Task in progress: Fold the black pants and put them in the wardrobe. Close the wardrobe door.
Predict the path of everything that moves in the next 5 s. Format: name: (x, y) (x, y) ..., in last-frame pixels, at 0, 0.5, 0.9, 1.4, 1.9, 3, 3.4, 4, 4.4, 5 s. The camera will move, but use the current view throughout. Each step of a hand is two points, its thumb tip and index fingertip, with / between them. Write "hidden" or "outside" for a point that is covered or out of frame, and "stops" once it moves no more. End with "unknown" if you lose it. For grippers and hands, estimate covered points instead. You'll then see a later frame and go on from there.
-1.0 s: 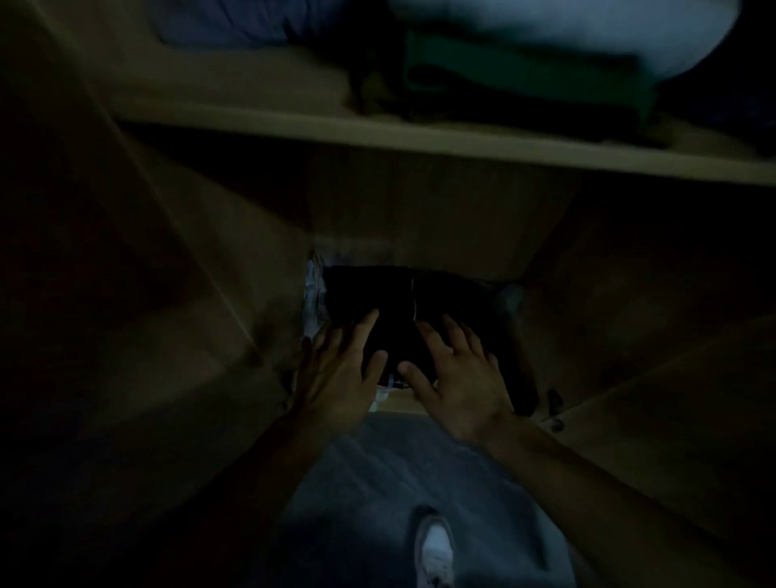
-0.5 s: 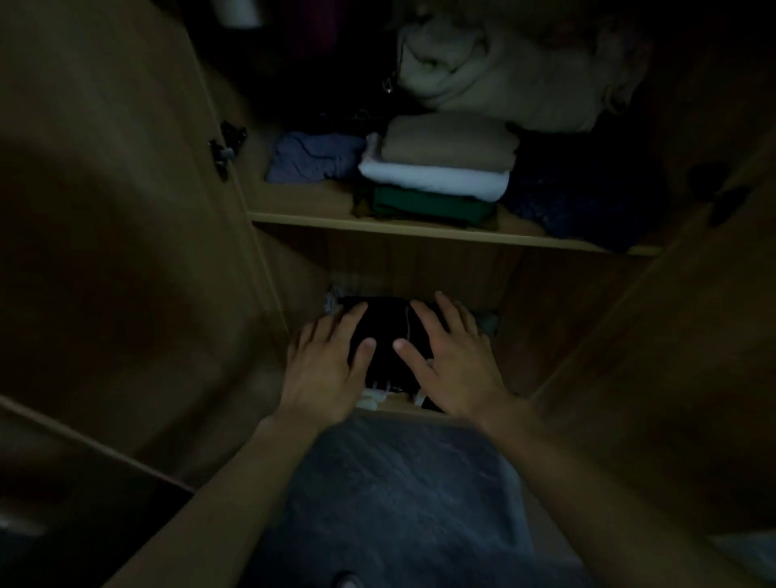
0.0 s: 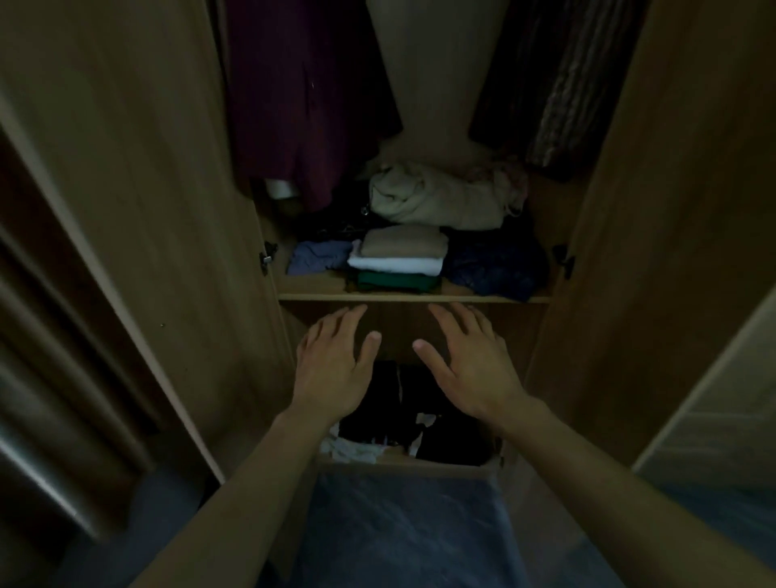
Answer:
light wood wardrobe door with metal handle: (655, 267) (655, 267) (655, 267) (655, 267) outside (628, 53) (539, 50) (517, 90) (527, 102) (520, 115)
left hand: (372, 329)/(362, 304) (335, 366)/(332, 331) (396, 313)/(393, 280) (634, 243)/(609, 213) (731, 202)/(689, 175) (546, 191)/(535, 170) (474, 189)/(467, 163) (439, 176)/(427, 157) (429, 161)/(418, 150) (426, 151)/(422, 158)
right hand: (417, 337)/(433, 303) (389, 374)/(418, 324) (474, 341)/(509, 285) (757, 244)/(755, 203) outside (564, 165)/(595, 98) (481, 162)/(491, 97) (437, 157)/(454, 103) (424, 151)/(441, 108) (423, 152)/(440, 110)

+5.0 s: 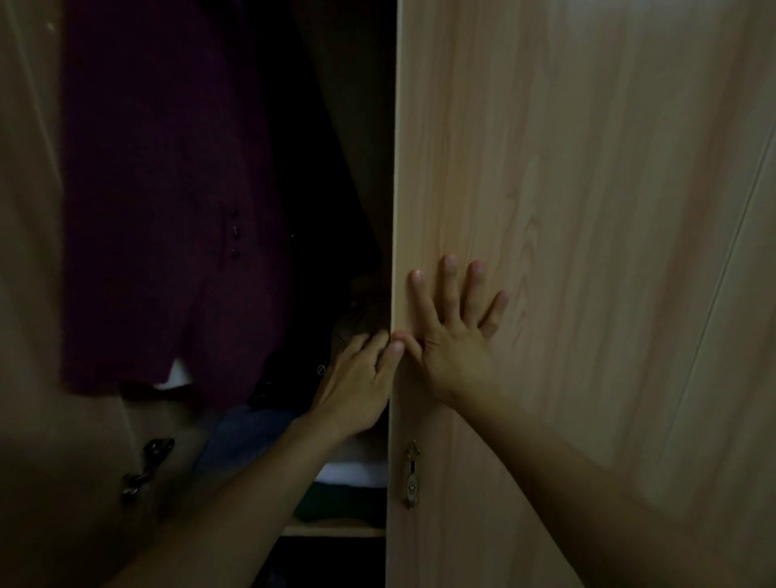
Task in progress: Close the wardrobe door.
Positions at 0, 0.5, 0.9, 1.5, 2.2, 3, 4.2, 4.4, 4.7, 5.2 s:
light wood wardrobe door with metal handle: (555, 291) (557, 188) stops
light wood wardrobe door with metal handle: (34, 339) (34, 339) (34, 339) outside outside (157, 193) (209, 179) (230, 192) (220, 204) (220, 204)
left hand: (400, 339)/(397, 333) (351, 363)/(329, 319) (9, 423)/outside unknown
right hand: (398, 330)/(423, 271) (366, 337)/(384, 275) (181, 414)/(204, 356) outside outside/(70, 399) (240, 477)/(311, 319) (420, 344)/(460, 229) (422, 344)/(463, 229) (422, 349)/(460, 232) (429, 307)/(459, 226)

